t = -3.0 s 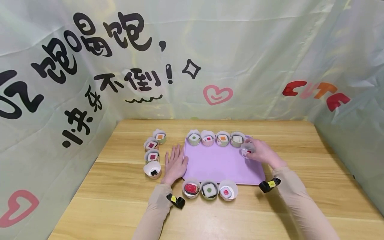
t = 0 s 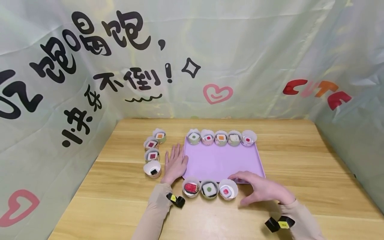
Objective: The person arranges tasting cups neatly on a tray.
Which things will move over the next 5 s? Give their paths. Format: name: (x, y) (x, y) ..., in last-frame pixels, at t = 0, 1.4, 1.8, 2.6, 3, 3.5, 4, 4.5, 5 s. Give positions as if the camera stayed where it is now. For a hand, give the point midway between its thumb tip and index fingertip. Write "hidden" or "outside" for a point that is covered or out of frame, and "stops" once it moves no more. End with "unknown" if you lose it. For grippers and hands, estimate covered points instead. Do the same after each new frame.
white paper cup with pink-centered sushi roll: (227, 190) (231, 192) (235, 186) (221, 164) (213, 158) (207, 154) (197, 156) (195, 157) (191, 152)
right hand: (237, 192) (234, 195) (237, 188) (224, 166) (218, 159) (213, 157) (212, 161) (250, 151) (260, 153)

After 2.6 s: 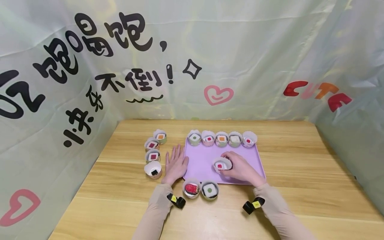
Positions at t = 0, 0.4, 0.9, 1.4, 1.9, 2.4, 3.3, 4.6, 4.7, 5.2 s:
white paper cup with pink-centered sushi roll: (222, 165) (214, 159) (207, 155) (198, 157) (196, 158) (192, 152) (192, 148) stops
left hand: (188, 151) (188, 151) (198, 158) (202, 158) (202, 158) (196, 152) (195, 149) (219, 182) (220, 185) (219, 195)
right hand: (225, 167) (218, 160) (214, 158) (212, 162) (251, 152) (261, 154) stops

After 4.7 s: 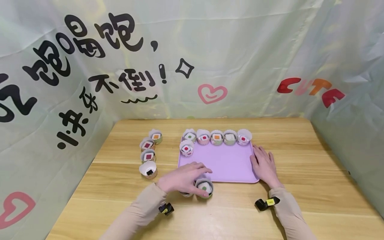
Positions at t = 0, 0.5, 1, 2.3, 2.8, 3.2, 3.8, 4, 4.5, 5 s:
green paper cup with green-centered sushi roll: (205, 188) (205, 189) (205, 189) (203, 160) (202, 156) (201, 152) (201, 149) stops
left hand: (214, 184) (213, 193) (211, 194) (209, 164) (208, 154) (206, 151) (204, 148) (204, 147) (206, 149) (206, 177)

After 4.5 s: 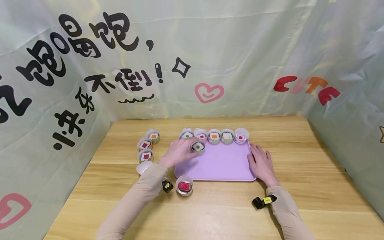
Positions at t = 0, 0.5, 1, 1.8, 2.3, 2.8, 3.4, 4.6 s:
paper cup with large red-topped sushi: (184, 187) (184, 187) (184, 187) (185, 186) (186, 187) (187, 188) (189, 183) (202, 172)
left hand: (203, 149) (203, 176) (199, 188) (194, 192) (190, 193) (190, 195) (194, 188) (208, 174)

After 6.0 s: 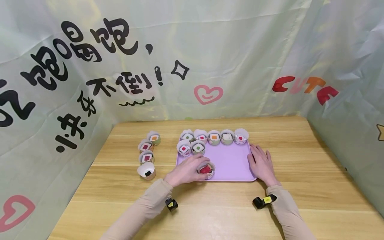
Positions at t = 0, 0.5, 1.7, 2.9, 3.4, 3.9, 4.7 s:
paper cup with large red-topped sushi: (206, 170) (208, 168) (208, 163) (208, 161) (208, 161) (208, 161) (207, 158)
left hand: (213, 170) (214, 166) (213, 162) (214, 160) unknown

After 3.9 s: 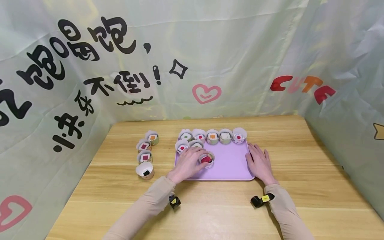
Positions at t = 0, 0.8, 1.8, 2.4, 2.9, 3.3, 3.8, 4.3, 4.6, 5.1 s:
paper cup with large red-topped sushi: (206, 160) (206, 157) (212, 148) stops
left hand: (212, 159) (212, 157) (217, 147) (217, 148) (216, 148) (211, 147) (207, 149) (205, 149) stops

